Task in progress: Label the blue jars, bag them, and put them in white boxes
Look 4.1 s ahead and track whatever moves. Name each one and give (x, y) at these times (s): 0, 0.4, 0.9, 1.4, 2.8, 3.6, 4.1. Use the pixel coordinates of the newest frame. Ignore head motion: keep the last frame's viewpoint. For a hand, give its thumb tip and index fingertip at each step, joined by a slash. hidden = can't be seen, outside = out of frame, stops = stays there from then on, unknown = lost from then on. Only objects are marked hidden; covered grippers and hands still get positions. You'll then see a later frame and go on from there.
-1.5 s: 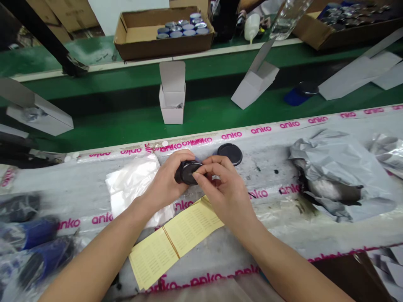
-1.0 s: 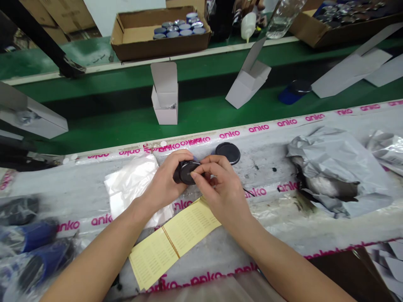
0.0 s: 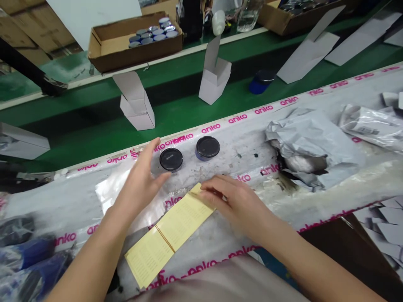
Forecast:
blue jar with black lid: (207, 148) (207, 148) (207, 148) (207, 148) (209, 147) (214, 171) (215, 173)
left hand: (170, 171)/(165, 148) (194, 208)/(202, 192) (195, 205)/(199, 204) (201, 216)/(205, 205) (211, 160)/(212, 143) (225, 184)/(211, 151) (225, 186)/(212, 154)
right hand: (201, 190)/(200, 193) (205, 208)/(199, 207) (209, 213)/(199, 213) (207, 210)/(206, 216) (239, 147)/(238, 156) (229, 169)/(231, 176) (228, 172)/(228, 177)

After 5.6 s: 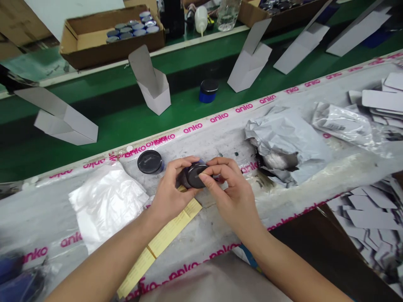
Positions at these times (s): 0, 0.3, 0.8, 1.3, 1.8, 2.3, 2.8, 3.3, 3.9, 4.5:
blue jar with black lid: (193, 175) (193, 175) (200, 174) (194, 155) stops
clear plastic bag: hidden hidden hidden hidden hidden (94, 188) (84, 156) (28, 173) (53, 190) (59, 175)
small open white box: (67, 124) (67, 124) (67, 124) (42, 135) (33, 139) stops
left hand: (204, 187)/(190, 166) (203, 187)/(190, 168) (203, 190)/(195, 160) (34, 133)/outside (65, 157)/(63, 150) (100, 196)/(99, 195) (95, 207)/(77, 196) (21, 182)/(60, 185) (65, 191)/(67, 197) (51, 176)/(55, 173)
right hand: (204, 174)/(203, 177) (205, 173)/(206, 175) (198, 173)/(202, 157) (185, 166)/(186, 143) (112, 178)/(95, 172) (102, 159)/(96, 165) (84, 120)/(90, 118) (61, 194)/(83, 201) (77, 168)/(89, 175) (147, 179)/(138, 153)

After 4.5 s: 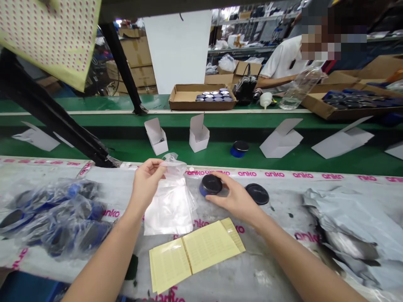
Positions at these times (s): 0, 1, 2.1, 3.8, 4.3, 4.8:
blue jar with black lid: (211, 186) (193, 177) (139, 124) (145, 137) stops
clear plastic bag: (173, 167) (184, 178) (132, 126) (145, 137) stops
clear plastic bag: hidden hidden hidden hidden (176, 181) (210, 189)
small open white box: (158, 140) (158, 140) (137, 142) (151, 138) stops
left hand: (168, 165)/(165, 164) (188, 189)/(194, 188) (154, 145)/(136, 132) unknown
right hand: (210, 195)/(208, 173) (189, 182)/(196, 172) (142, 131)/(142, 116) (204, 203)/(201, 204) (180, 165)/(180, 170) (208, 167)/(215, 169)

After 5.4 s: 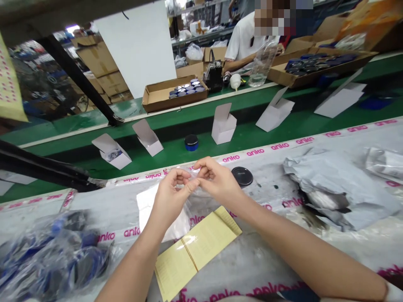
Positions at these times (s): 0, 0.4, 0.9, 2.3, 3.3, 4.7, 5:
blue jar with black lid: (241, 177) (241, 177) (239, 176) (201, 186) (191, 184) (113, 136) (120, 144)
clear plastic bag: (192, 180) (191, 189) (188, 183) (187, 172) (185, 180) (113, 136) (120, 144)
small open white box: (150, 141) (150, 141) (150, 141) (150, 141) (150, 141) (131, 152) (133, 153)
left hand: (200, 180)/(192, 181) (202, 185)/(191, 190) (186, 174)/(180, 174) (180, 189)/(181, 192) (181, 187)/(182, 188) (124, 144)/(122, 141) (119, 146)/(124, 142)
right hand: (195, 179)/(194, 171) (193, 187)/(189, 184) (237, 184)/(242, 165) (194, 197)/(194, 169) (194, 186)/(199, 179) (115, 141)/(113, 127) (126, 149)/(121, 144)

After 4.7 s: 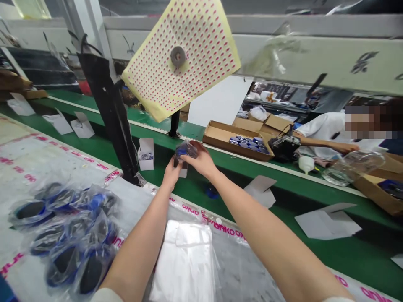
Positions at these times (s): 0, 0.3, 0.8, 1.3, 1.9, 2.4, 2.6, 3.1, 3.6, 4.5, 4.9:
blue jar with black lid: (186, 152) (181, 159) (179, 162) (184, 164) stops
blue jar with black lid: (212, 192) (212, 192) (210, 188) (207, 184) (237, 260) (236, 269) (238, 269) (246, 269) stops
clear plastic bag: (186, 151) (181, 158) (179, 162) (184, 164) stops
small open white box: (182, 169) (182, 170) (178, 161) (183, 166) stops
left hand: (183, 160)/(180, 155) (177, 158)/(180, 156) (178, 159)/(178, 154) (172, 147)/(166, 139) (283, 252)/(280, 230) (242, 301)/(243, 251) (250, 298)/(245, 256) outside outside outside outside
right hand: (184, 156)/(188, 144) (183, 165)/(181, 157) (185, 171)/(180, 162) (207, 191)/(208, 176) (244, 286)/(250, 238) (248, 288)/(255, 248) (261, 289)/(259, 255) outside outside outside outside

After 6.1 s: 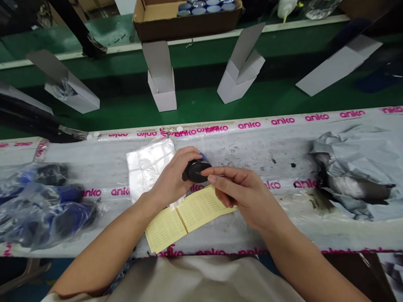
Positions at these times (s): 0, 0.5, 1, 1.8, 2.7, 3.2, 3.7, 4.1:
right hand: (207, 174)/(199, 175) (207, 176)/(199, 176) (206, 179)/(198, 175) (206, 183)/(198, 174) (206, 182)/(198, 175) (204, 175)/(201, 176) (203, 173)/(201, 174) (209, 168)/(220, 164)

